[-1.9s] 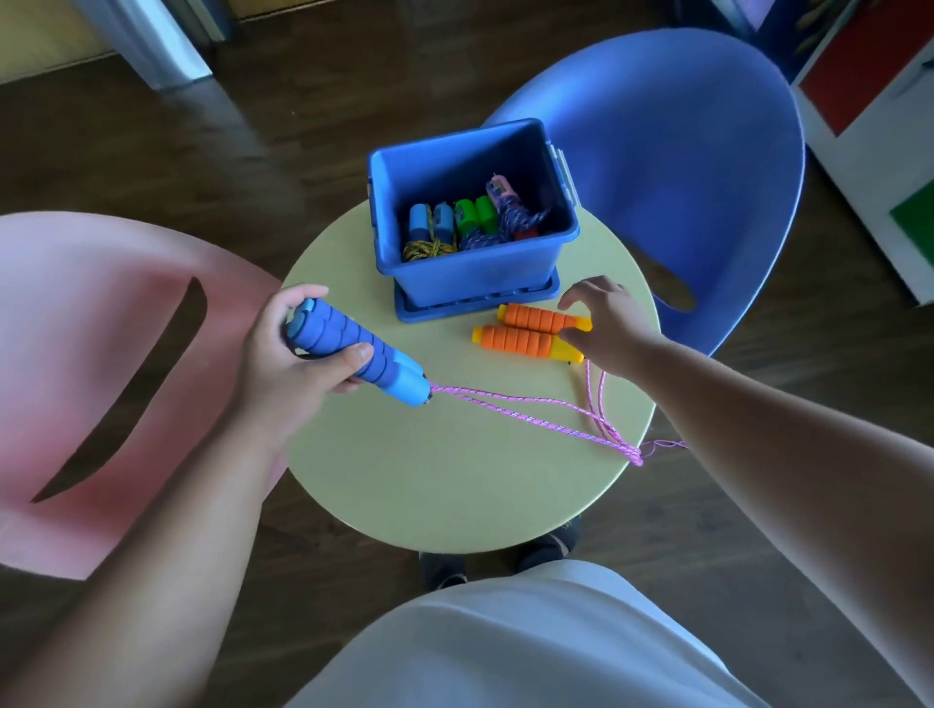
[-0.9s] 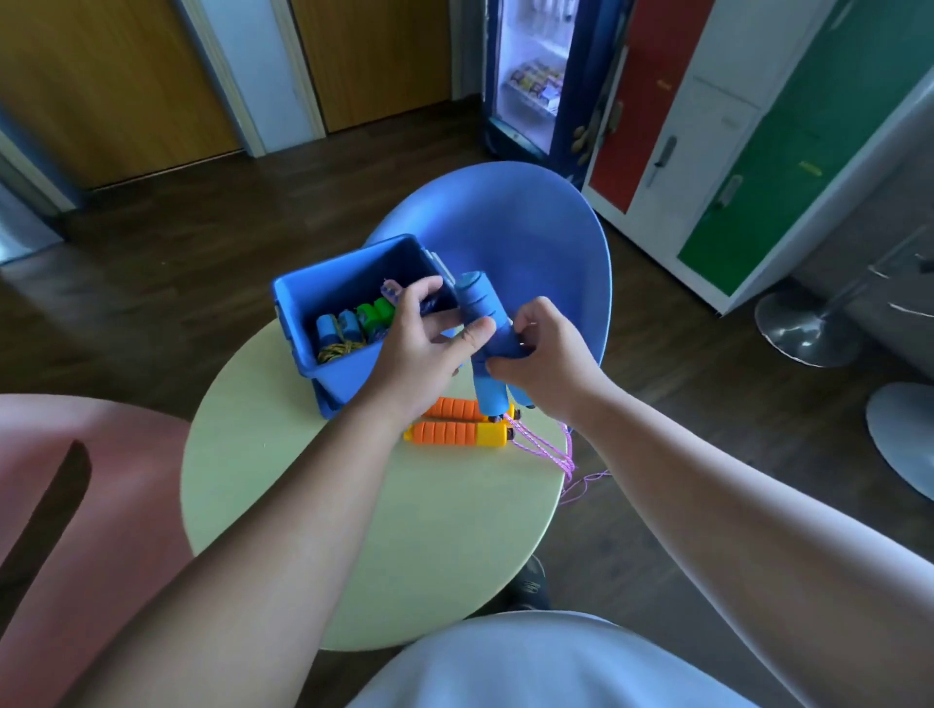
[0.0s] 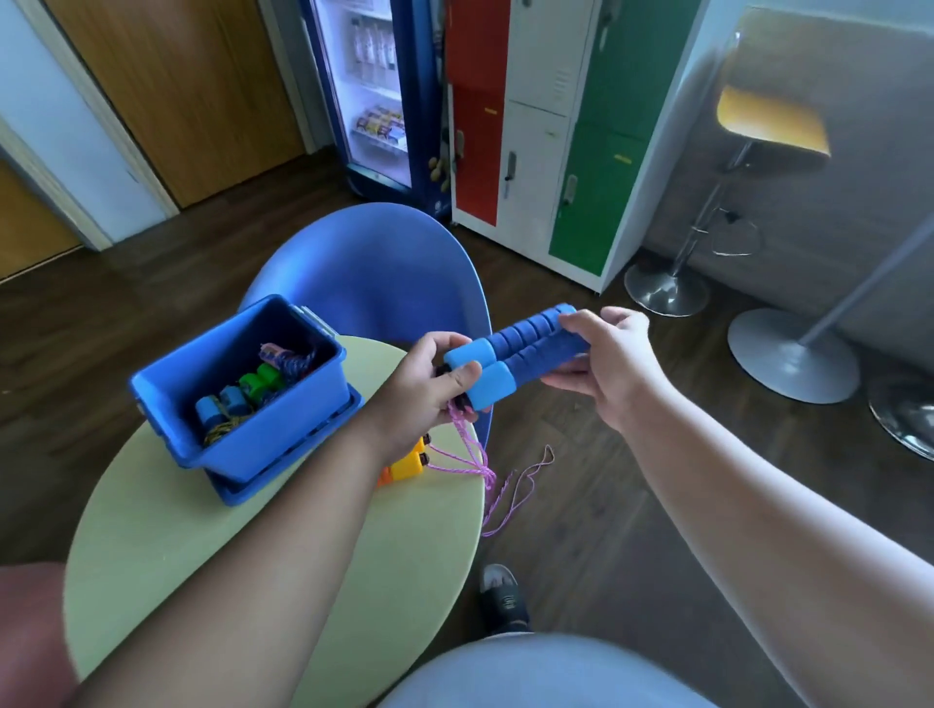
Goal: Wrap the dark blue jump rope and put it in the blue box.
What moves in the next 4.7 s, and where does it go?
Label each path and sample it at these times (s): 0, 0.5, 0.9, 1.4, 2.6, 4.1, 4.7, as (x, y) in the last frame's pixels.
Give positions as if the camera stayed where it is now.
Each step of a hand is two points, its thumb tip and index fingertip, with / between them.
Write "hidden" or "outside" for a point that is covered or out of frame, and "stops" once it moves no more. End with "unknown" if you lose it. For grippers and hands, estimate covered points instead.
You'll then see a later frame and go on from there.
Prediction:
dark blue jump rope with pink cord: (522, 353) (571, 307) (550, 323) (501, 295) (231, 314) (359, 403) (410, 429)
left hand: (475, 366)/(471, 351) (510, 277)/(522, 265) (483, 295)/(504, 287) (431, 254)/(441, 242) (112, 423)/(111, 457) (288, 489)/(294, 491) (378, 474)/(361, 465)
right hand: (557, 316)/(577, 312) (619, 301)/(602, 304) (593, 317)/(582, 300) (551, 281)/(542, 287) (269, 307)/(268, 299) (389, 415)/(389, 395) (434, 441)/(430, 427)

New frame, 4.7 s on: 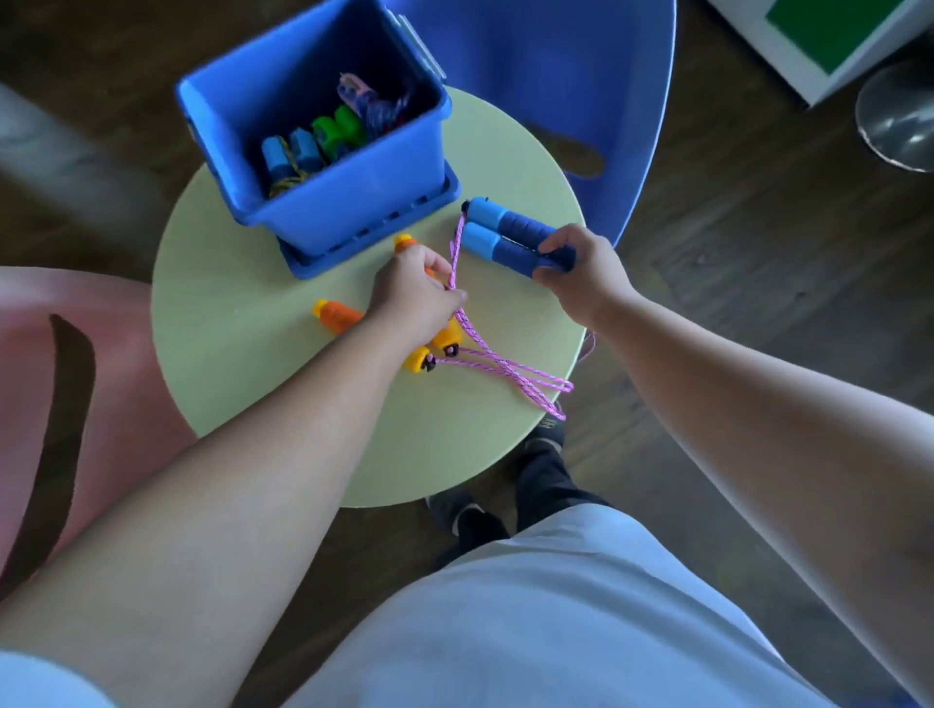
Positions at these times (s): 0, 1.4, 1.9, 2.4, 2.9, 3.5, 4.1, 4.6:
dark blue jump rope with pink cord: (515, 244) (525, 265) (514, 258) (500, 290) (487, 338) (508, 338) (494, 337) (467, 262)
orange jump rope with pink cord: (413, 330) (393, 311) (383, 310) (362, 309) (353, 303) (405, 308) stops
left hand: (463, 291)/(445, 274) (468, 376)/(468, 341) (456, 352)/(454, 346) (443, 326)/(437, 326) (432, 297)/(429, 298) (484, 355)/(483, 339) (470, 353)/(478, 319) (454, 304)/(432, 277)
right hand: (540, 268)/(540, 248) (582, 295)/(562, 290) (544, 288)/(540, 263) (533, 303)/(524, 286) (503, 345)/(507, 325) (543, 311)/(533, 311) (545, 294)/(549, 286) (577, 232)/(578, 211)

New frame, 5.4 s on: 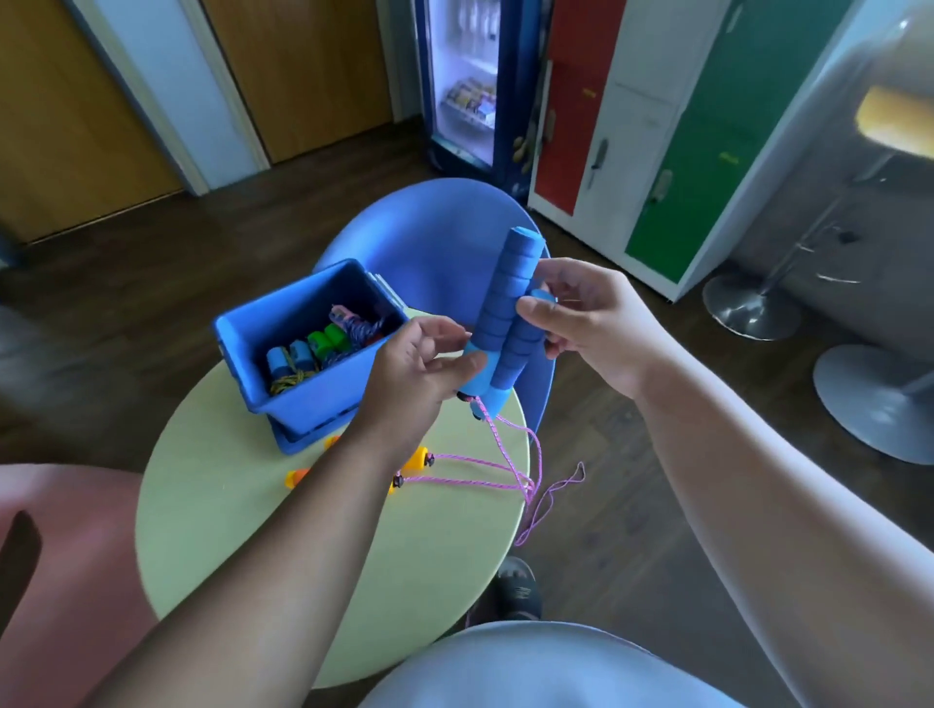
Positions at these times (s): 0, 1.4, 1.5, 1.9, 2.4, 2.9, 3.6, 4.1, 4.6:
dark blue jump rope with pink cord: (508, 321) (584, 430) (583, 412) (510, 318) (138, 554) (103, 629) (199, 501) (195, 505) (169, 472)
left hand: (480, 355)/(467, 337) (541, 457)/(543, 410) (544, 432)/(543, 387) (383, 419)/(393, 411) (145, 597)/(169, 588) (166, 635)/(160, 594) (160, 522)/(155, 510) (124, 514)/(100, 499) (48, 469)/(58, 444)
right hand: (522, 304)/(514, 278) (630, 395)/(614, 373) (632, 378)/(622, 355) (564, 300)/(570, 278) (205, 518)/(210, 480) (157, 582)/(158, 531) (246, 462)/(240, 436) (256, 448)/(239, 451) (234, 455)/(223, 431)

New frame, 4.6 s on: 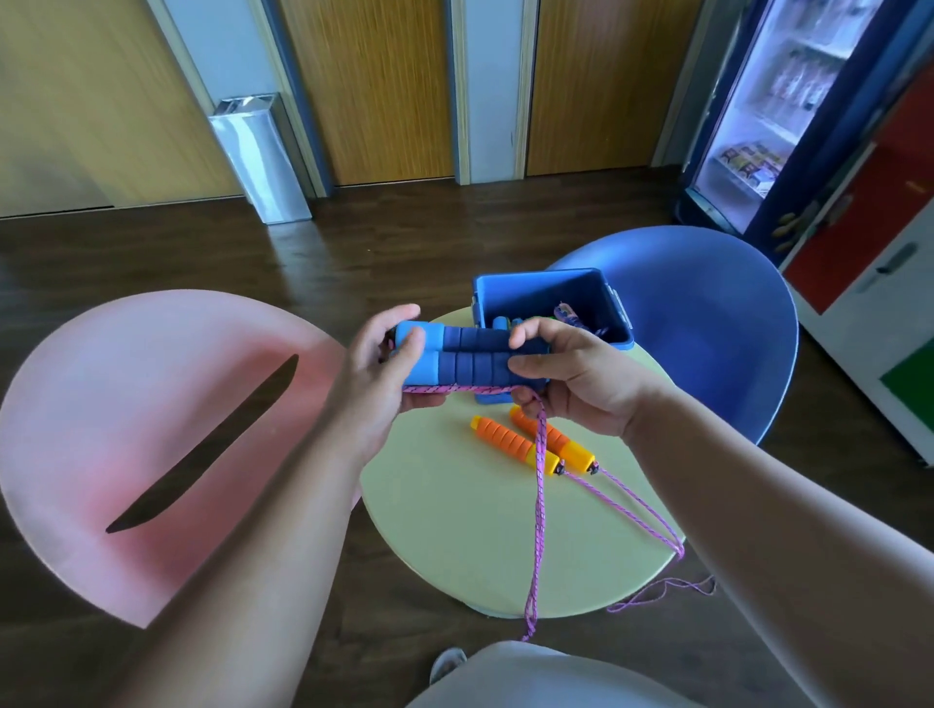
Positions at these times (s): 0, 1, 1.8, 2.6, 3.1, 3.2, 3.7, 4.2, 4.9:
dark blue jump rope with pink cord: (467, 359) (484, 412) (531, 407) (503, 364) (527, 373) (531, 369) (527, 283) (492, 314) (540, 316)
left hand: (410, 322)/(414, 311) (515, 371)/(506, 364) (524, 343)/(523, 341) (522, 291)/(502, 323) (528, 300)/(507, 330) (528, 303)/(501, 330) (495, 334)/(505, 362) (505, 225)/(489, 259) (516, 218)/(500, 242)
right hand: (510, 369)/(517, 347) (517, 405)/(538, 409) (575, 395)/(576, 386) (524, 355)/(536, 340) (553, 350)/(543, 348) (560, 349)/(548, 349) (575, 270)/(568, 272) (530, 299)/(515, 302) (558, 318)/(555, 300)

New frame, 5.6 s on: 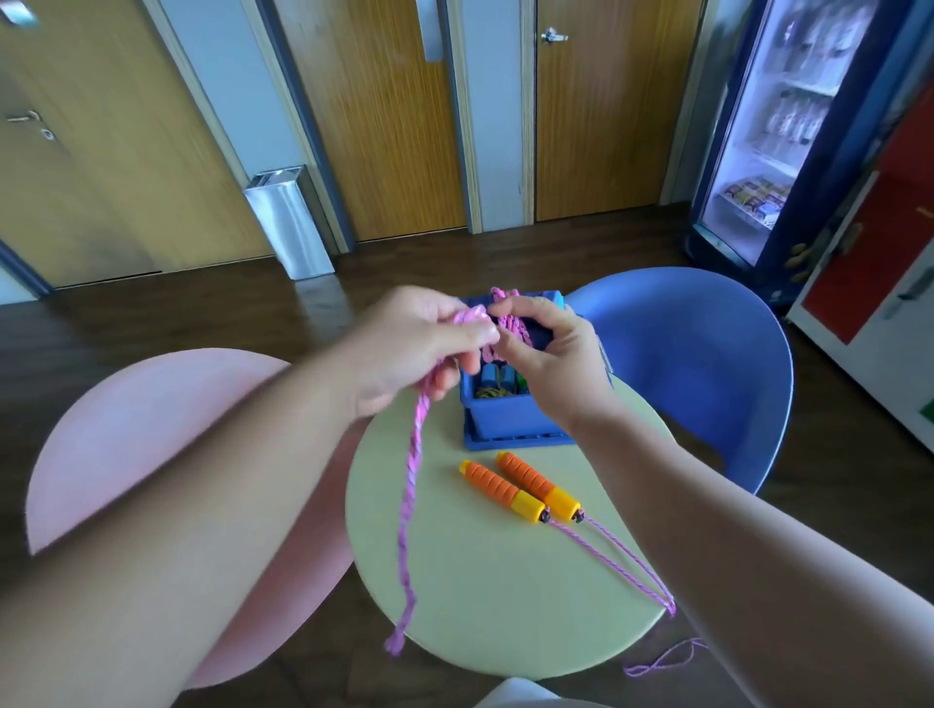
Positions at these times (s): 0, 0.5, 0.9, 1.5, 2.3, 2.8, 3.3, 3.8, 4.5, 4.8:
dark blue jump rope with pink cord: (496, 330) (438, 390) (480, 366) (514, 295) (478, 360) (482, 355) (454, 346) (459, 352) (467, 347) (457, 331)
left hand: (489, 331)/(486, 352) (459, 268)/(449, 297) (508, 251)/(501, 281) (486, 353)/(503, 369) (457, 299)/(446, 326) (393, 370)/(396, 356) (493, 405)/(497, 409) (402, 305)/(409, 341) (418, 314)/(420, 318) (394, 317)/(402, 318)
right hand: (489, 332)/(491, 311) (458, 394)/(435, 365) (479, 366)/(478, 340) (551, 292)/(540, 281) (486, 370)/(493, 349) (507, 348)/(513, 333) (461, 326)/(464, 316) (475, 337)/(461, 306) (491, 315)/(502, 315) (537, 306)/(527, 322)

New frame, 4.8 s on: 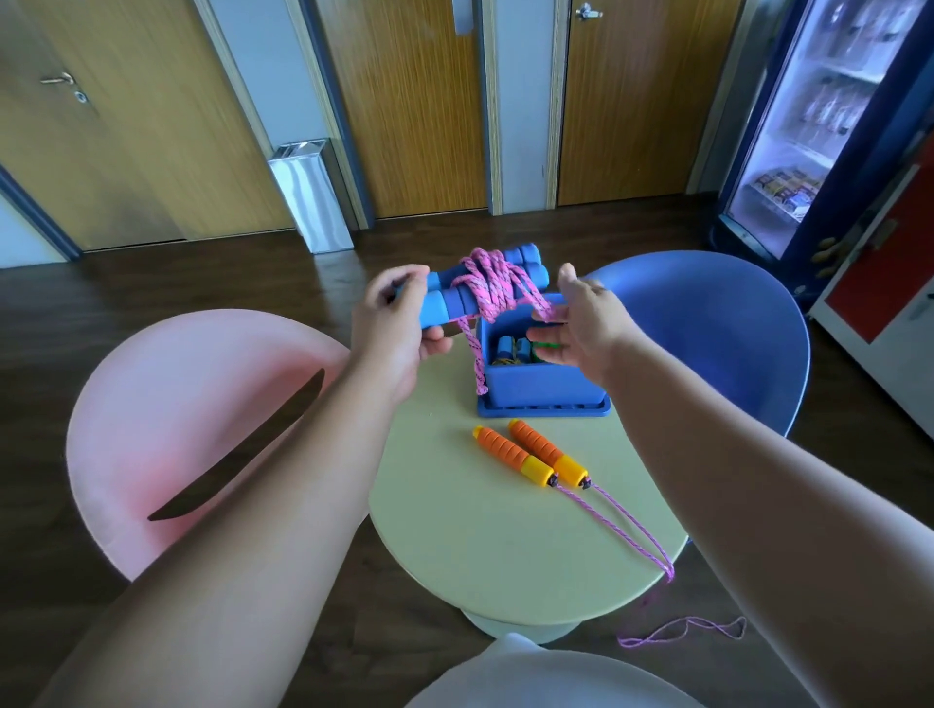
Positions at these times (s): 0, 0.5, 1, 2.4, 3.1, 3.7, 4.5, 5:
dark blue jump rope with pink cord: (482, 288) (461, 288) (464, 303) (534, 380) (561, 388) (531, 375) (523, 326) (498, 335)
left hand: (423, 270)/(429, 272) (405, 293)/(413, 288) (411, 296)/(407, 294) (494, 366)/(494, 363) (520, 362)/(522, 363) (509, 348)/(505, 350) (477, 348)/(479, 335) (481, 348)/(478, 334)
right hand: (560, 268)/(549, 285) (467, 365)/(478, 353) (525, 312)/(528, 320) (587, 379)/(605, 377) (598, 372)/(586, 358) (539, 372)/(549, 347) (512, 337)/(532, 316) (495, 329)/(509, 323)

